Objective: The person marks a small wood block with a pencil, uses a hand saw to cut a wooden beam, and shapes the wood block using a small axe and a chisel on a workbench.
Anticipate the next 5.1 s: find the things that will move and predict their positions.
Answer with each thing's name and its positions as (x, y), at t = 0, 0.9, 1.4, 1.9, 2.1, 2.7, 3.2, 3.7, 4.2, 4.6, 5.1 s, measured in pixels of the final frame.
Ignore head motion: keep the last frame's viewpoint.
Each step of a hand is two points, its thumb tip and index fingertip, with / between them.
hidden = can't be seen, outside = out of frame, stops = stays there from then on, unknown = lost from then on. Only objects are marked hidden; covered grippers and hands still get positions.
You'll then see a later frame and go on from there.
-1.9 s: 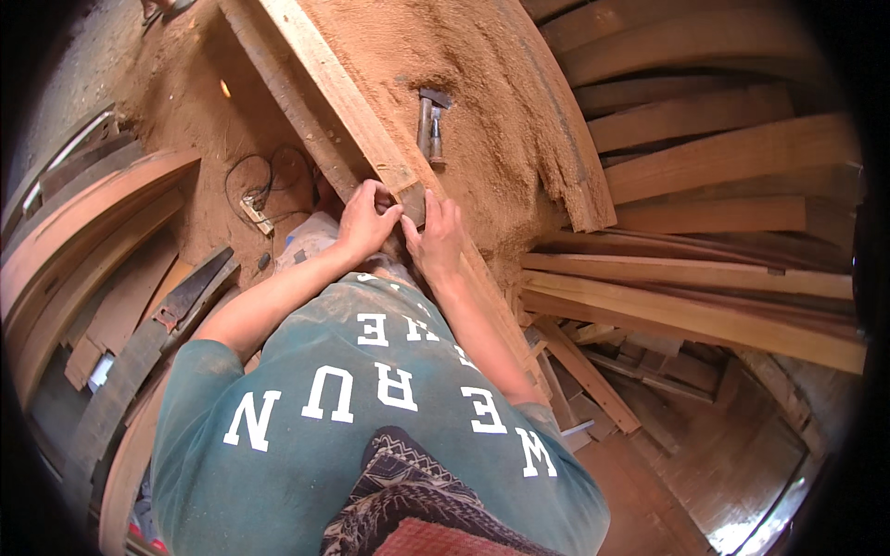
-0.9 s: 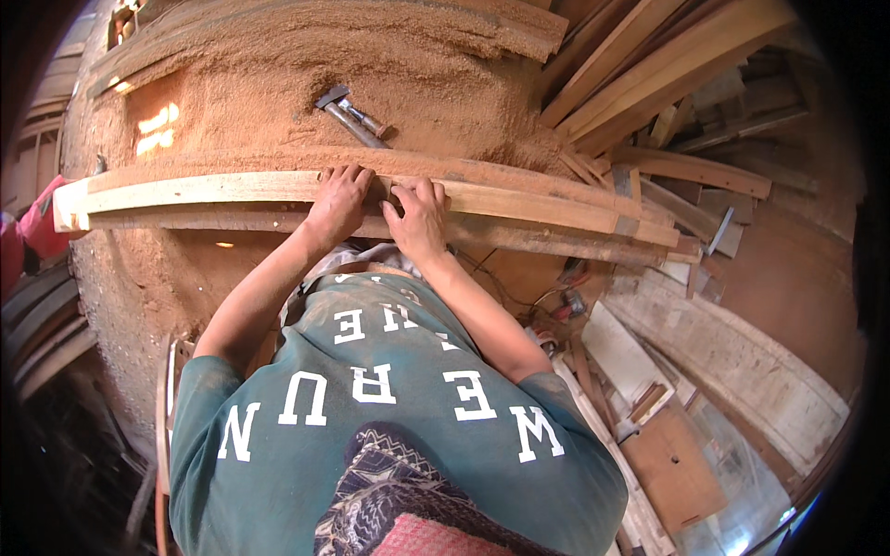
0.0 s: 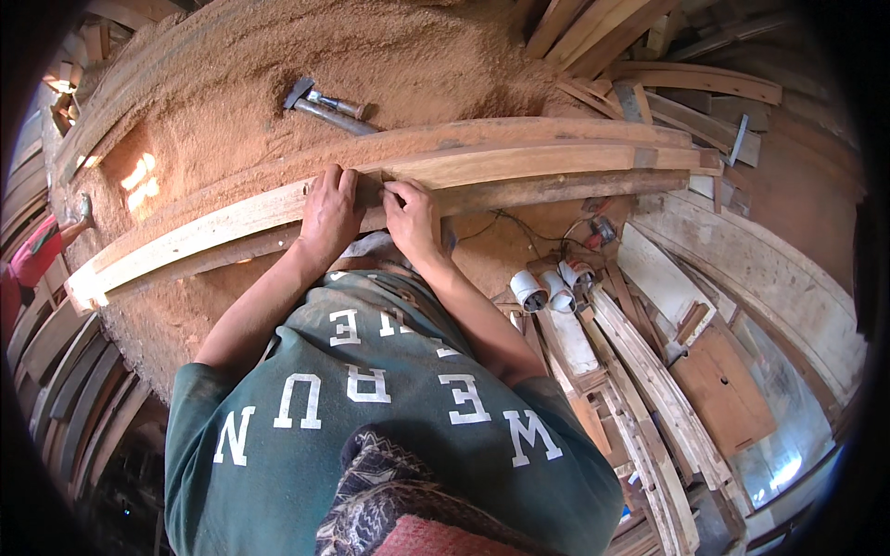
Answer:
small axe with wooden handle: (321, 110) (321, 110) (321, 110) (321, 110) (321, 110) (321, 110) (327, 113) (312, 88) (328, 93) (343, 148) (341, 149)
left hand: (358, 207)/(352, 179) (360, 205)/(354, 165) (348, 217)/(318, 156) (356, 211)/(338, 165) (359, 211)/(342, 168) (372, 239)/(369, 226) (401, 224)/(395, 233) (397, 216)/(396, 178) (412, 191)/(398, 159) (417, 178)/(401, 161) (415, 171)/(403, 159)
right hand: (386, 191)/(388, 185) (380, 188)/(388, 191) (398, 192)/(412, 169) (374, 203)/(362, 163) (376, 203)/(363, 165) (361, 119)/(369, 105) (366, 139)/(374, 118) (357, 115)/(360, 100) (378, 119)/(376, 97) (400, 130)/(389, 117) (402, 130)/(389, 118)

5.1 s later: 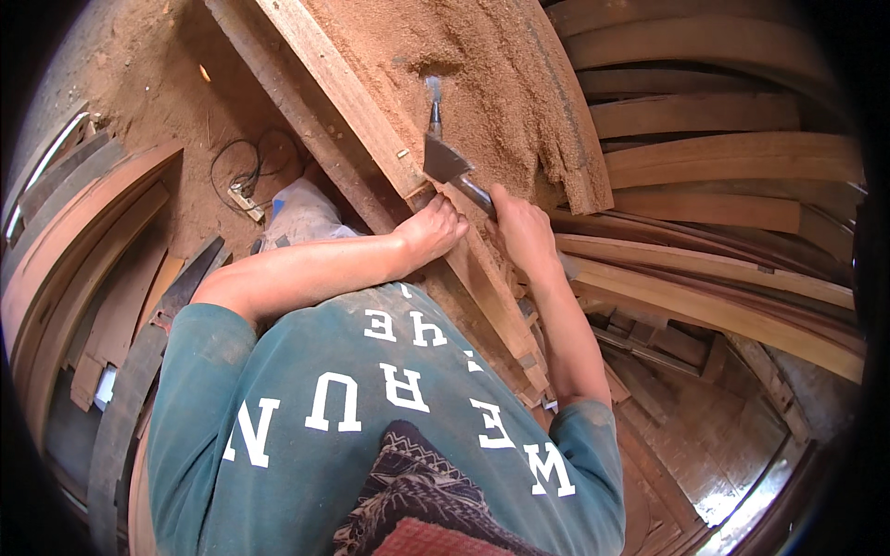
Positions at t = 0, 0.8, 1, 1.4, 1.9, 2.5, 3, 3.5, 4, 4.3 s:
small axe with wooden handle: (462, 177) (467, 180) (495, 172) (507, 251) (452, 298) (436, 327) (447, 305) (466, 318) stops
left hand: (447, 234)/(450, 218) (445, 234)/(449, 218) (437, 228)/(445, 213) (411, 203)/(431, 199) (399, 202)/(432, 188) stops
right hand: (495, 219)/(502, 207) (497, 224)/(502, 210) (493, 227)/(502, 211) (476, 284)/(485, 279) (409, 308)/(412, 315) (421, 303)/(418, 308) (454, 301)/(443, 311) (441, 279)/(442, 281) (411, 221)/(413, 223) (418, 223)/(417, 226)

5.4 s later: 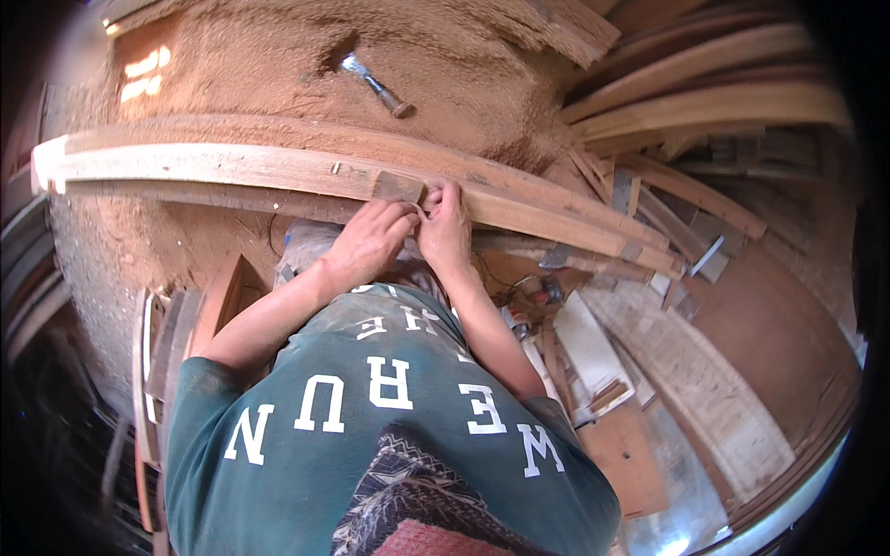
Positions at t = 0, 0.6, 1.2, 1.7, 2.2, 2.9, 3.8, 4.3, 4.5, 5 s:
black pencil: hidden hidden hidden hidden hidden (443, 96) (405, 129) (357, 128) (357, 157) (358, 123)
left hand: (395, 235)/(412, 216) (406, 220)/(408, 220) (406, 195)/(408, 213) (406, 192)/(409, 214) (405, 191)/(408, 213) (390, 191)/(394, 205) (399, 191)/(399, 210) stops
right hand: (412, 210)/(429, 186) (422, 212)/(423, 173) (419, 208)/(426, 177) (429, 181)/(426, 123) unknown

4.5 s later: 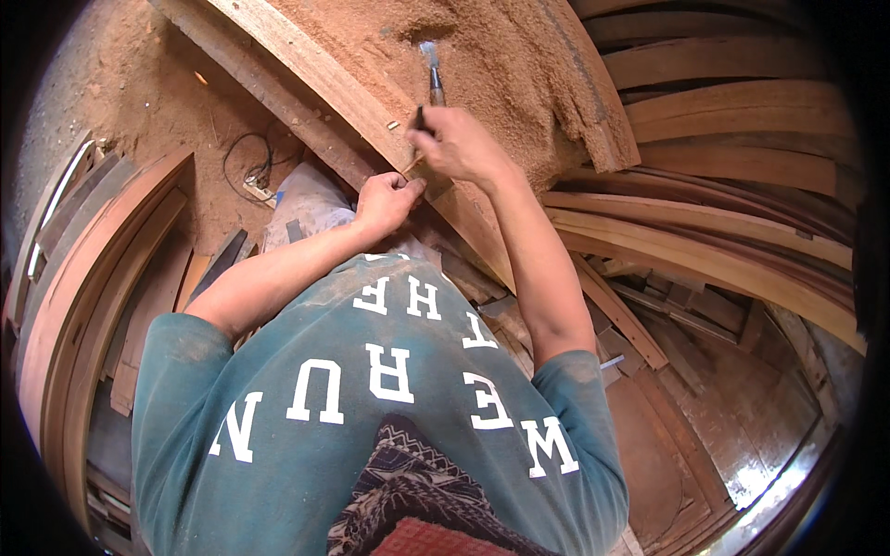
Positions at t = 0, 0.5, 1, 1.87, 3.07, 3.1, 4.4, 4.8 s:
small dark wood block: (432, 182) (432, 177) (385, 172) (295, 61) (329, 48) (329, 48) hidden hidden
small axe with wooden handle: (487, 287) (487, 287) (487, 287) (487, 287) (487, 287) (487, 287) (391, 340) (390, 345)
chisel with wooden handle: (434, 76) (434, 76) (434, 76) (434, 76) (393, 33) (392, 15) (462, 168) (460, 166)
black pencil: (419, 128) (444, 102) (521, 167) hidden hidden hidden hidden hidden
left hand: (423, 182)/(410, 202) (422, 180)/(410, 199) (369, 175)/(364, 185) (275, 58)/(273, 67) (434, 45)/(469, 30) (435, 42)/(467, 24) (458, 222)/(478, 215) (454, 217)/(475, 209)
right hand: (414, 133)/(422, 133) (438, 111)/(447, 108) (511, 172)/(510, 173) (831, 285)/(851, 248) (515, 221)/(520, 216) (515, 244)/(522, 242) (384, 320)/(387, 326) (382, 326)/(385, 333)

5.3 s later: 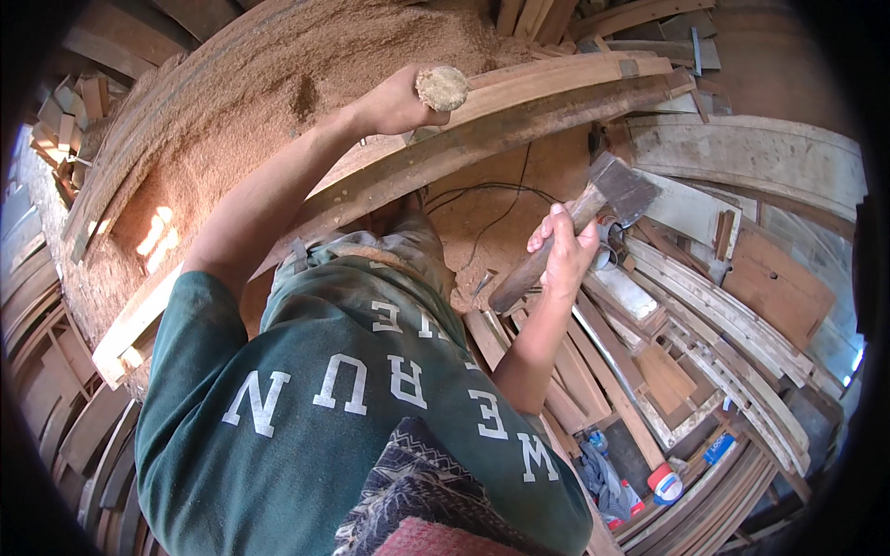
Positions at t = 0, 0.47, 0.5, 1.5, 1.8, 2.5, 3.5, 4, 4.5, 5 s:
small axe with wooden handle: (584, 213) (704, 205) (711, 208) (625, 103) (459, 104) (467, 110) (538, 166) (542, 166) (572, 152) (495, 149)
chisel with wooden handle: (434, 97) (427, 98) (425, 96) (425, 104) (421, 105) (387, 82) (404, 88) (397, 69) (396, 95) (336, 70)
left hand: (450, 118)/(453, 94) (438, 116)/(441, 89) (436, 116)/(439, 84) (434, 130)/(444, 103) (441, 123)/(451, 86) (400, 94)/(408, 78) (423, 103)/(425, 89) (416, 82)/(417, 68) (418, 115)/(423, 89) (355, 55)/(350, 48)
right hand: (556, 208)/(564, 208) (642, 185)/(667, 170) (653, 182)/(679, 165) (565, 114)/(593, 94) (458, 151)/(468, 131) (466, 157)/(478, 130) (512, 199)/(535, 174) (513, 198)/(530, 182) (531, 173)/(556, 149) (485, 191)/(500, 165)

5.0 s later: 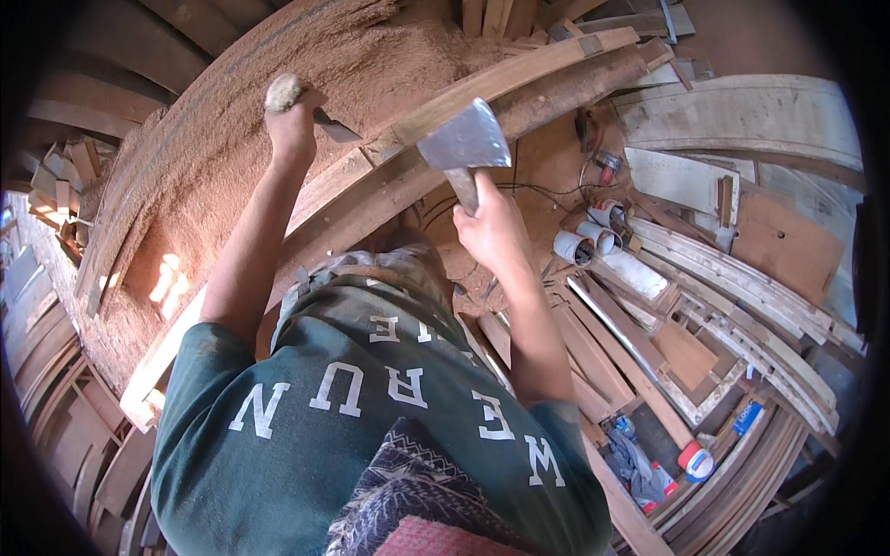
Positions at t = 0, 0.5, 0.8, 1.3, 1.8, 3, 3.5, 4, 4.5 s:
small dark wood block: hidden hidden (270, 240) hidden hidden (373, 162) (380, 161) (393, 147) (390, 152)
small axe with wooden handle: (463, 167) (486, 193) (482, 205) (450, 190) (460, 195) (565, 121) (561, 106) (557, 100) (557, 100)
chisel with wooden handle: (306, 108) (330, 69) (294, 105) (320, 129) stops
left hand: (317, 95)/(311, 89) (348, 67)/(341, 54) (306, 96)/(296, 85) (383, 154)/(367, 135) (369, 133)/(370, 127) (372, 182)/(352, 150) (385, 175)/(373, 138) stops
right hand: (460, 208)/(473, 180) (472, 220)/(489, 204) (462, 232)/(476, 220) (434, 218)/(448, 205) (443, 225)/(457, 214) (546, 105)/(555, 103) (558, 107)/(563, 102) (414, 151)/(396, 118) (409, 157)/(388, 129)

